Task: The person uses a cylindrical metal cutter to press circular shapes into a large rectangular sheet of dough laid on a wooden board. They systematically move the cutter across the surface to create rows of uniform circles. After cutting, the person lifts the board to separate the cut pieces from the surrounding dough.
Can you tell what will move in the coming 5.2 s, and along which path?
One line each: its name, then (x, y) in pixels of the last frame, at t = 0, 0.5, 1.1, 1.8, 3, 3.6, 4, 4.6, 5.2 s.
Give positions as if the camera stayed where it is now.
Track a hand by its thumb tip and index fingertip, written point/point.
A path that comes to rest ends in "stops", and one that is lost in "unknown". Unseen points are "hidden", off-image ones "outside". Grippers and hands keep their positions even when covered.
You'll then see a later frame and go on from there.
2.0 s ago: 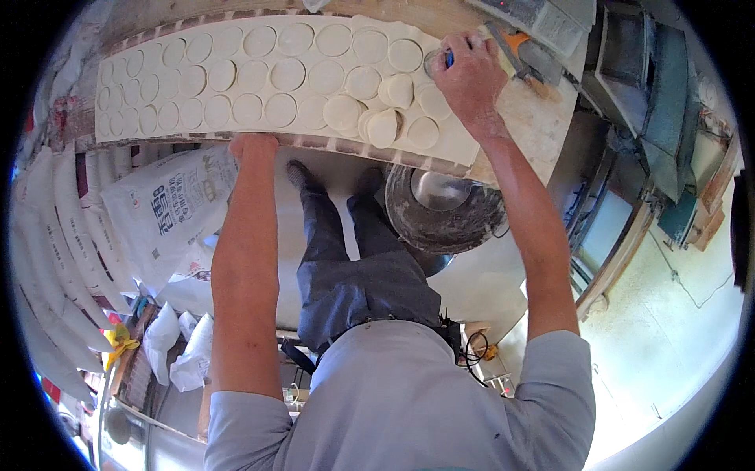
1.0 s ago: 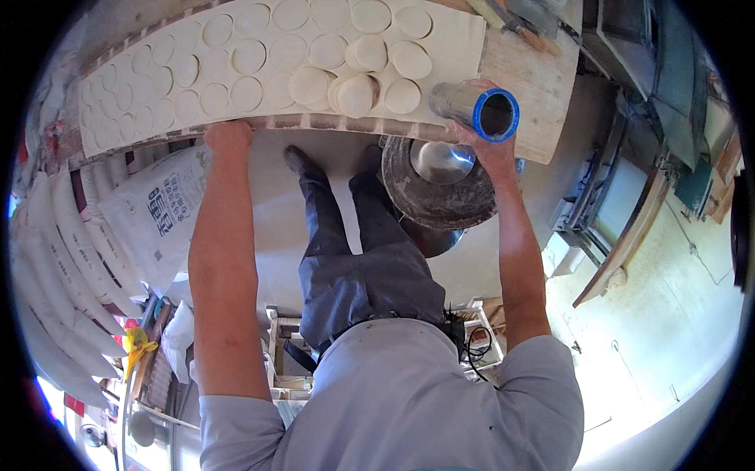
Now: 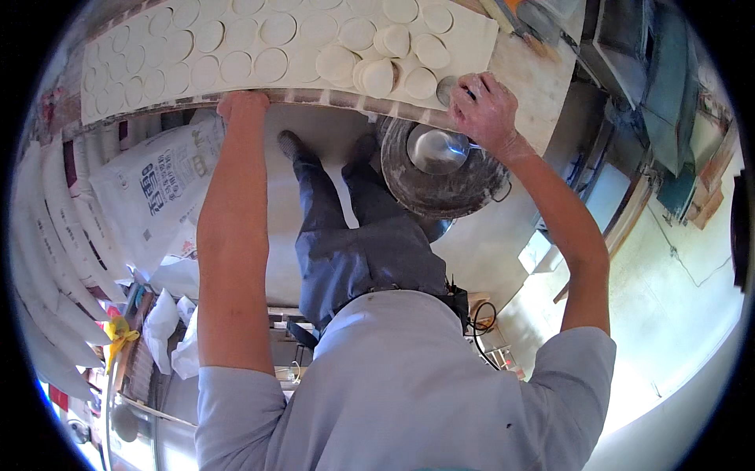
metal cylinder cutter with blue rim: (458, 92) (471, 93) (499, 69) (471, 62) (511, 37) (485, 26) (479, 30) (491, 34) outside
left hand: (257, 97)/(248, 100) (251, 98)/(242, 99) (248, 101)/(241, 100) (253, 101)/(247, 100) (253, 101)/(247, 99) (252, 97)/(245, 89) (256, 86)/(246, 75) (260, 84)/(247, 68) (266, 66)/(248, 49)
right hand: (458, 102)/(461, 96) (447, 100)/(471, 91) (477, 73)/(494, 69) (473, 54)/(476, 52) (486, 43)/(504, 39) (490, 23)/(504, 9) (482, 27)/(486, 24) (466, 41)/(492, 31) outside

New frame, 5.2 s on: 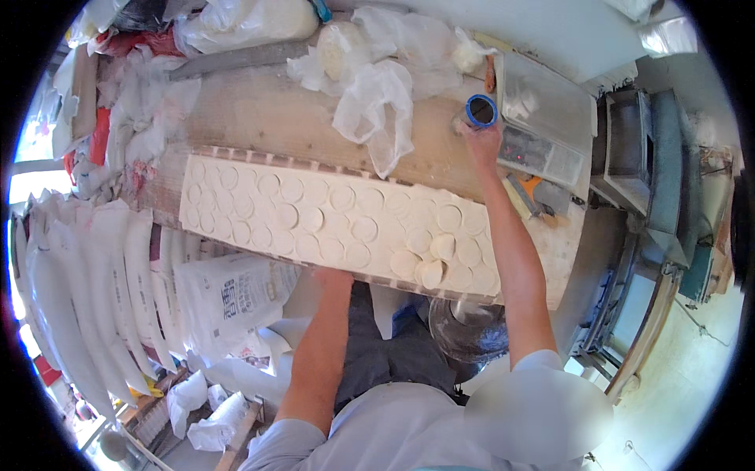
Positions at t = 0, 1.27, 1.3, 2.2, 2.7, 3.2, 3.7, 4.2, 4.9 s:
metal cylinder cutter with blue rim: (478, 114) (407, 84) (407, 84) (445, 84) (455, 85) (467, 88) stops
crumpled white plastic bag: (374, 108) (246, 82) stops
thin translucent plastic bag: hidden (404, 111) (400, 114) (378, 124) (387, 73) (377, 110) (336, 144) (315, 203) (266, 334)
left hand: (346, 249)/(331, 230) (240, 103)/(236, 98) (256, 114)/(252, 109) (357, 122)/(361, 120) (384, 90)/(393, 80) (369, 134)/(378, 123) (323, 157)/(329, 138) (311, 221)/(263, 182) (269, 343)/(241, 327)
right hand: (455, 123)/(470, 117) (401, 135)/(401, 131) (399, 141)/(399, 136) (445, 106)/(463, 89) (453, 97)/(474, 81) (452, 98)/(478, 91) (362, 147)/(382, 131) (312, 181)/(304, 175) (260, 314)/(247, 311)

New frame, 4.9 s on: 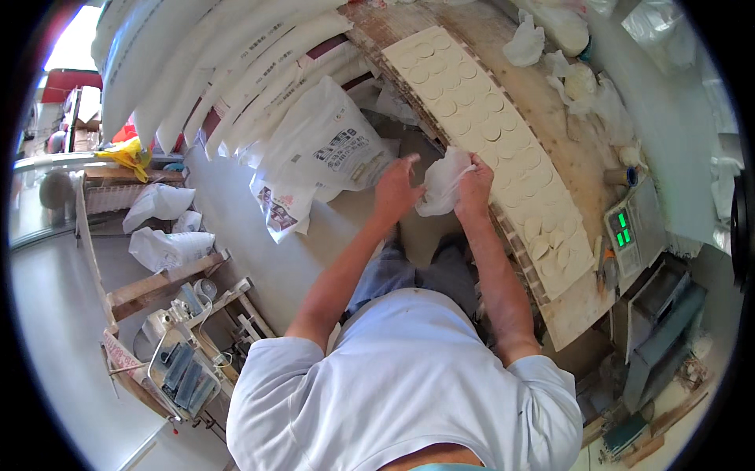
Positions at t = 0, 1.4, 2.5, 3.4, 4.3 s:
thin translucent plastic bag: (445, 183) (457, 198) (440, 190) (496, 168) (504, 174)
bag filled with pale dough: (578, 82) (578, 82) (578, 82) (578, 82) (575, 66)
left hand: (428, 193)/(416, 161) (416, 168)/(433, 170) (431, 168)/(452, 167) (514, 143)/(515, 127) (582, 58)/(581, 58)
right hand: (460, 166)/(455, 155) (504, 191)/(481, 181) (512, 237)/(503, 235) (542, 277)/(538, 279) (545, 293)/(543, 288)

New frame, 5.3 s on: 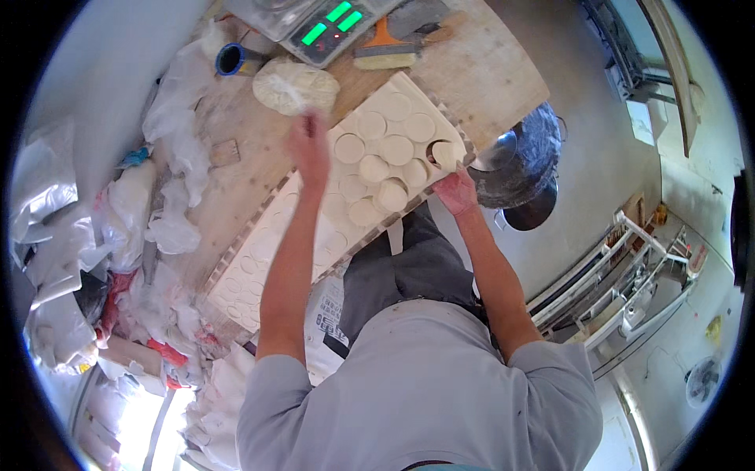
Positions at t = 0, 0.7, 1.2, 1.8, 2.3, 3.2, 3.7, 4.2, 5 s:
thin translucent plastic bag: (328, 239) (328, 239) (328, 239) (287, 223) (274, 139) (269, 129) (258, 142) stops
stack of dough rounds: (446, 154) (403, 150) (371, 160) hidden hidden (280, 122) stops
stack of dough rounds: hidden hidden hidden (416, 159) (416, 159) (416, 159) (416, 159) (424, 135) (388, 143)
left hand: (328, 114)/(327, 114) (405, 142)/(421, 136) (360, 162)/(357, 149) (257, 240)/(256, 236) (249, 171)/(247, 170) (248, 155)/(235, 158) (271, 192)/(269, 185) (381, 145)/(383, 147) (383, 127)/(392, 120)
right hand: (462, 165)/(446, 153) (464, 161)/(465, 144) (362, 171)/(364, 153) (288, 220)/(297, 210) (277, 127)/(282, 119) (340, 142)/(339, 132) (429, 126)/(432, 126) (447, 123)/(437, 118) (419, 127)/(403, 132)

